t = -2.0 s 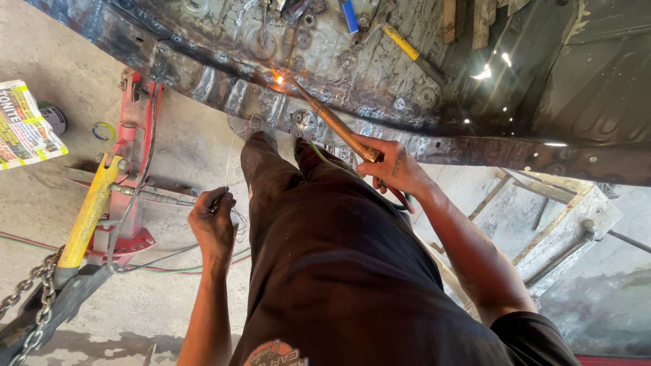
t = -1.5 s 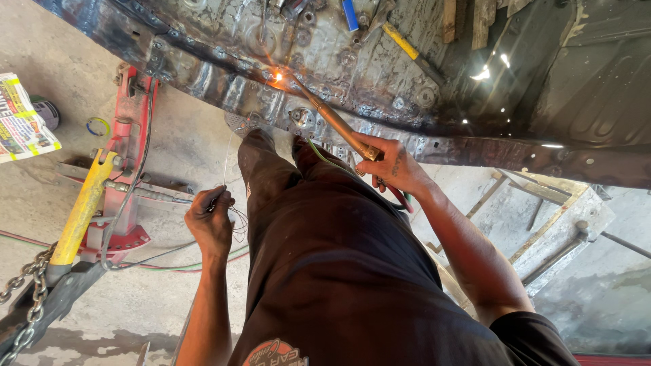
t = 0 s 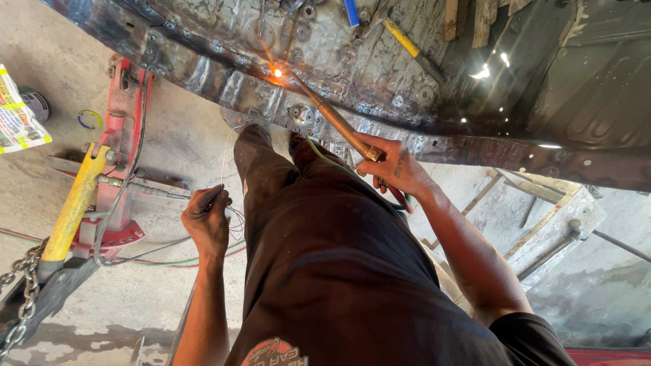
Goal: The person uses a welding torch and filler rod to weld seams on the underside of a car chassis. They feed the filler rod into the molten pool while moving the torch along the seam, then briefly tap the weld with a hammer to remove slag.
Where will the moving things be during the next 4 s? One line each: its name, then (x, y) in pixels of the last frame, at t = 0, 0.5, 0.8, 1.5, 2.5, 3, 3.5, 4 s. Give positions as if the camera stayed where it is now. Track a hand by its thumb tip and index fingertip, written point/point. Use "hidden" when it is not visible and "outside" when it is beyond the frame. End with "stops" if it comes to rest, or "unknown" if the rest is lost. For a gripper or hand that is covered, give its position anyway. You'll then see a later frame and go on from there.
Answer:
right hand: (359, 168)/(356, 134) (360, 168)/(358, 133) (360, 167)/(357, 132) (359, 166)/(355, 132) (359, 166)/(356, 131) (359, 166)/(356, 132) (361, 154)/(357, 132) (363, 153)/(357, 131)

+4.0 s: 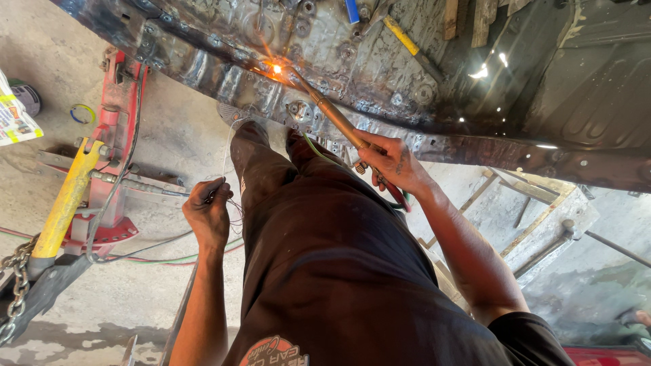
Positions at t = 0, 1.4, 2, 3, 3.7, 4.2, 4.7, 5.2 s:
right hand: (362, 152)/(356, 129) (360, 154)/(354, 132) (361, 155)/(355, 132) (362, 155)/(357, 131) (362, 154)/(357, 130) (361, 161)/(356, 132) stops

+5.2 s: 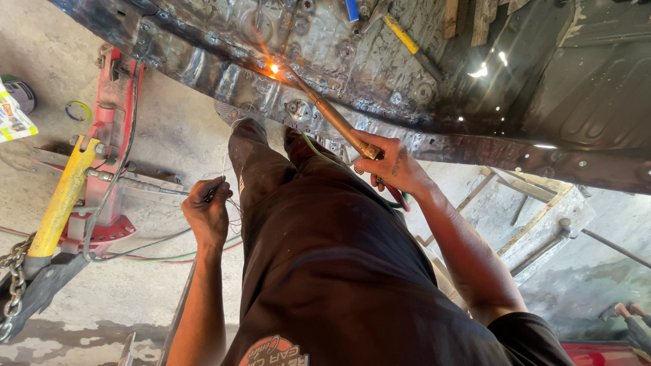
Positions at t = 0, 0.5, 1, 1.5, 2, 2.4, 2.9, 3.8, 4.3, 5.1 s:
right hand: (358, 165)/(353, 131) (358, 165)/(354, 130) (359, 165)/(354, 131) (360, 152)/(356, 131) (361, 154)/(355, 131) (361, 154)/(355, 132) (358, 159)/(354, 132) (358, 169)/(354, 133) (358, 169)/(354, 134) (357, 156)/(354, 132)

